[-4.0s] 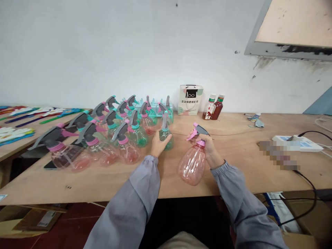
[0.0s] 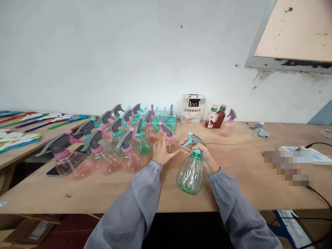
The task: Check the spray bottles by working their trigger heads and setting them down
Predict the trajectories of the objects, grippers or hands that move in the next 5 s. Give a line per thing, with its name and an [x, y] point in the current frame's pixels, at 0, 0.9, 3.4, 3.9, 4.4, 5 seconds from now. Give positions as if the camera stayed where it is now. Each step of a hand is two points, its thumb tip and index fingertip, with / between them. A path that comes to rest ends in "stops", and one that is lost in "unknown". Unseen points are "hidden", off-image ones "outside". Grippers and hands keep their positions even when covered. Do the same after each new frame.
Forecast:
green spray bottle: [191, 169] [189, 168] [241, 139] [238, 134] stops
pink spray bottle: [168, 142] [169, 142] [169, 144] [170, 144] [193, 151] [199, 150]
left hand: [178, 150]/[166, 133] [177, 151]/[167, 136] [177, 151]/[166, 136] [176, 151]/[167, 137] [193, 156]/[189, 147] [177, 122]/[172, 116]
right hand: [192, 148]/[187, 142] [193, 149]/[189, 145] [236, 140]/[248, 142] [237, 135]/[253, 135] [190, 144]/[186, 132] [194, 148]/[191, 140]

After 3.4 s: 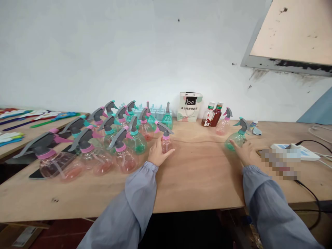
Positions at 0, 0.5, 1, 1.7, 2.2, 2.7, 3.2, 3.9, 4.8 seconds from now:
pink spray bottle: [165, 142] [166, 143] [191, 150] [196, 149] [186, 158] [181, 164] [183, 168] [184, 170] [248, 149]
green spray bottle: [168, 118] [168, 118] [168, 118] [167, 119] [163, 144] [161, 147] stops
left hand: [174, 150]/[163, 135] [173, 150]/[163, 136] [189, 155]/[186, 146] [174, 121]/[168, 114] [170, 145]/[162, 136] [168, 148]/[161, 140] stops
right hand: [231, 139]/[243, 140] [233, 134]/[248, 133] [187, 142]/[183, 130] [191, 147]/[188, 139] [185, 139]/[178, 136] [186, 142]/[184, 138] [187, 145]/[185, 141] [185, 148]/[180, 145] [251, 133]/[253, 131]

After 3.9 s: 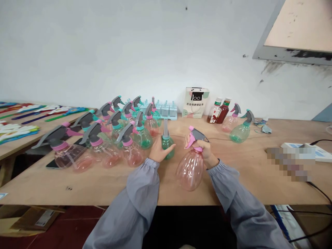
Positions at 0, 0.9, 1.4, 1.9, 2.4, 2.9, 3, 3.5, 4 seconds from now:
pink spray bottle: [191, 166] [258, 147] [257, 142] stops
green spray bottle: [167, 143] [167, 143] [167, 144] [171, 143] [186, 156] [180, 152] [179, 152] [180, 158] [178, 159]
pink spray bottle: [132, 151] [132, 151] [132, 151] [132, 151] [132, 151] [129, 145] [131, 144] [154, 146] [154, 147]
left hand: [174, 144]/[167, 136] [174, 145]/[167, 135] [174, 145]/[167, 135] [177, 150]/[169, 133] [188, 166]/[189, 144] [135, 136]/[113, 131] [140, 137]/[126, 132] [159, 143]/[156, 142] [159, 143]/[156, 141]
right hand: [191, 144]/[185, 141] [261, 131]/[263, 129] unknown

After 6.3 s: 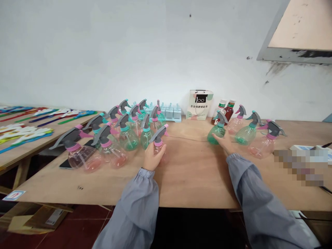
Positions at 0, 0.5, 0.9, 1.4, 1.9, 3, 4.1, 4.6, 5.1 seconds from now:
green spray bottle: [217, 131] [218, 127] [220, 122] stops
pink spray bottle: [159, 148] [160, 149] [164, 150] [181, 151] [182, 156] [178, 157] [183, 154] [229, 141] [231, 132]
green spray bottle: [147, 136] [147, 136] [147, 136] [147, 136] [148, 135] [156, 143] stops
left hand: [164, 145]/[161, 145] [165, 146]/[162, 146] [166, 149]/[164, 142] [189, 162]/[176, 147] [155, 136]/[142, 127] [163, 145]/[153, 136] stops

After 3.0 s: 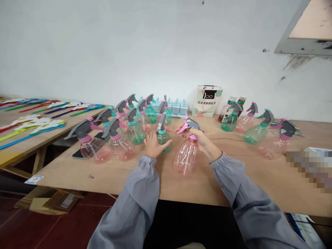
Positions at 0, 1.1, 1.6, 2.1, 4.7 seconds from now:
pink spray bottle: [186, 153] [191, 151] [238, 139] [240, 130] [240, 130]
green spray bottle: [163, 138] [163, 138] [163, 137] [163, 137] [183, 151]
pink spray bottle: [162, 113] [162, 113] [162, 113] [162, 113] [162, 140]
right hand: [186, 134]/[183, 131] [190, 132]/[186, 130] [239, 122]/[240, 123] [231, 132]/[245, 128] [180, 134]/[180, 133]

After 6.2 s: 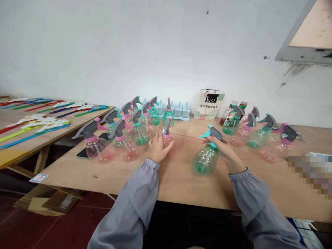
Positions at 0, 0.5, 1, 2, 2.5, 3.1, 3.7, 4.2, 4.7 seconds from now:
green spray bottle: [206, 156] [234, 152] [258, 149] stops
pink spray bottle: [167, 142] [167, 142] [167, 142] [186, 150] [188, 148] [185, 155] [182, 160] [182, 157] [183, 156]
green spray bottle with pink collar: [169, 114] [169, 114] [169, 114] [169, 114] [170, 115] [166, 136] [162, 144] stops
left hand: [172, 141]/[166, 138] [171, 142]/[166, 138] [171, 142]/[166, 138] [181, 149]/[182, 145] [173, 111]/[165, 107] [169, 129]/[168, 128] [164, 138]/[162, 137] stops

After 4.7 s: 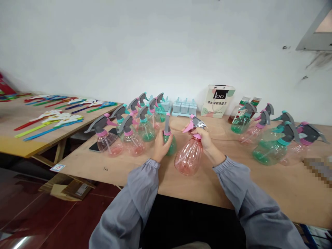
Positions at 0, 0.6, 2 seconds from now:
pink spray bottle: [189, 154] [205, 140] [227, 120]
right hand: [192, 131]/[190, 130] [206, 125]/[205, 124] [222, 123]/[236, 121]

